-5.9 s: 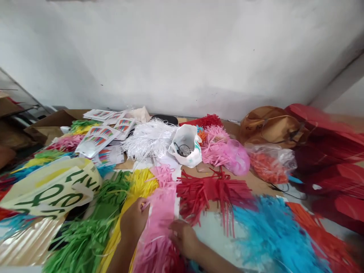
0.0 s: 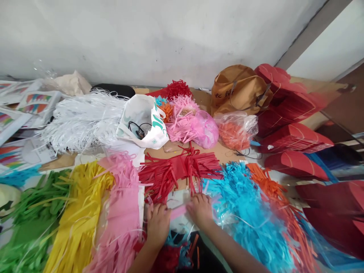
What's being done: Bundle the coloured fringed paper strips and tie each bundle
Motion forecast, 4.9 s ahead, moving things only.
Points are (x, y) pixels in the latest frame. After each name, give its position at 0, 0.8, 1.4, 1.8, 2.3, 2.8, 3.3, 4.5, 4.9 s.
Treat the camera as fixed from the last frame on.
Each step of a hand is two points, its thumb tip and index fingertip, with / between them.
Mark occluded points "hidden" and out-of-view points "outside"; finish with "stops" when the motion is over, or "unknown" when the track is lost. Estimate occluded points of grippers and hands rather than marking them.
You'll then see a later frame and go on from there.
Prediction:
pink fringed paper strip: (178, 212) (180, 212) (179, 211) (182, 211) (183, 212) (182, 211) (184, 209) (168, 271) (160, 262)
left hand: (167, 213)/(171, 213) (170, 217)/(176, 216) (170, 212)/(170, 214) (177, 214)/(178, 213) (171, 216)/(177, 216) (174, 212)/(175, 215) (180, 213)/(183, 214) unknown
right hand: (188, 206)/(189, 203) (189, 210)/(188, 211) (189, 205)/(190, 204) (186, 207)/(185, 209) (192, 209)/(192, 210) (192, 207)/(192, 206) (186, 208)/(187, 211) (168, 242)/(170, 241) (159, 212)/(156, 215)

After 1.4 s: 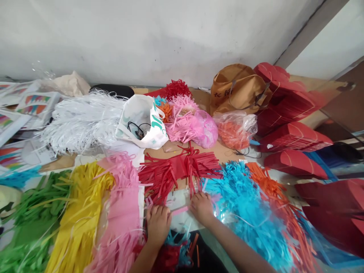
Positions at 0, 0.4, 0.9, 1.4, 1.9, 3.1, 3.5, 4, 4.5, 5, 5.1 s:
pink fringed paper strip: (180, 211) (182, 210) (183, 211) (182, 211) (184, 208) (169, 269) (161, 261) (153, 253) (161, 258) (166, 262) (166, 266)
left hand: (170, 211)/(170, 213) (177, 213)/(178, 213) (171, 215)/(177, 215) (174, 212)/(175, 214) (181, 213)/(183, 213) unknown
right hand: (189, 204)/(191, 203) (186, 207)/(186, 209) (192, 208)/(192, 209) (192, 206)/(192, 205) (186, 207)/(187, 211) (168, 241)/(170, 240) (159, 211)/(157, 215) (161, 244)/(162, 240) (174, 256)/(173, 249) (173, 266)/(176, 258) (175, 265)/(178, 262)

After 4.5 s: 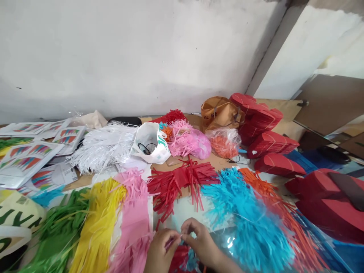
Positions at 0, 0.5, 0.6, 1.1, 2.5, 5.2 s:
pink fringed paper strip: (173, 242) (177, 243) (178, 245) (182, 250) (202, 245) (179, 249)
left hand: (179, 236)/(178, 238) (183, 239)/(180, 240) (185, 240)/(182, 242) (184, 246)/(185, 242) (201, 232)/(199, 233) (174, 233)/(177, 233)
right hand: (184, 238)/(182, 233) (183, 242)/(186, 241) (185, 241)/(187, 243) (185, 245)/(188, 246) (205, 231)/(204, 234) (204, 224)/(202, 232)

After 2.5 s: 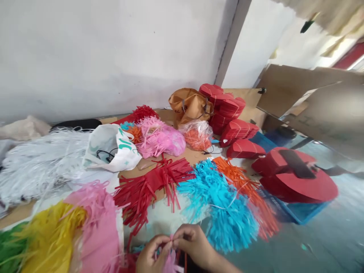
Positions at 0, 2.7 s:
pink fringed paper strip: (171, 258) (145, 271)
left hand: (170, 243)/(170, 243) (137, 256)/(145, 250)

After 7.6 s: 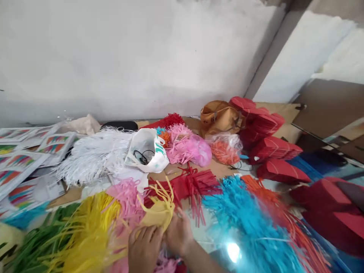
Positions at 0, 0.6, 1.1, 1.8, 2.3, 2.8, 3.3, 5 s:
yellow fringed paper strip: (156, 215) (183, 231) (185, 234) (186, 236) (188, 232) (188, 228) (190, 234) (190, 234)
left hand: (159, 236)/(165, 229) (182, 252)/(188, 248) (177, 243)/(180, 248) (176, 231)/(174, 239) (183, 241)/(185, 236) (180, 234)/(182, 234) (179, 241)/(182, 240) (178, 240)/(182, 240)
right hand: (176, 210)/(159, 210) (208, 232)/(206, 222) (193, 233)/(196, 236) (195, 227)/(196, 230) (197, 239)/(193, 231) (197, 231)/(194, 223) (201, 232)/(199, 232) (201, 230)/(202, 232)

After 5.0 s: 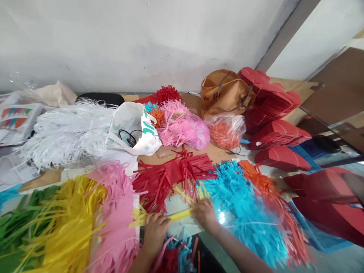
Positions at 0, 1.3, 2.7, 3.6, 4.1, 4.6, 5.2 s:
yellow fringed paper strip: (180, 215) (183, 212) (182, 212) outside (163, 258) (160, 241) outside
left hand: (168, 221)/(172, 221) (177, 215)/(178, 214) (178, 216)/(181, 214) unknown
right hand: (192, 212)/(193, 213) (188, 209)/(188, 209) (187, 211)/(186, 213) (163, 265)/(166, 253) (185, 176)/(182, 177) (177, 214)/(177, 214) outside/(173, 263)

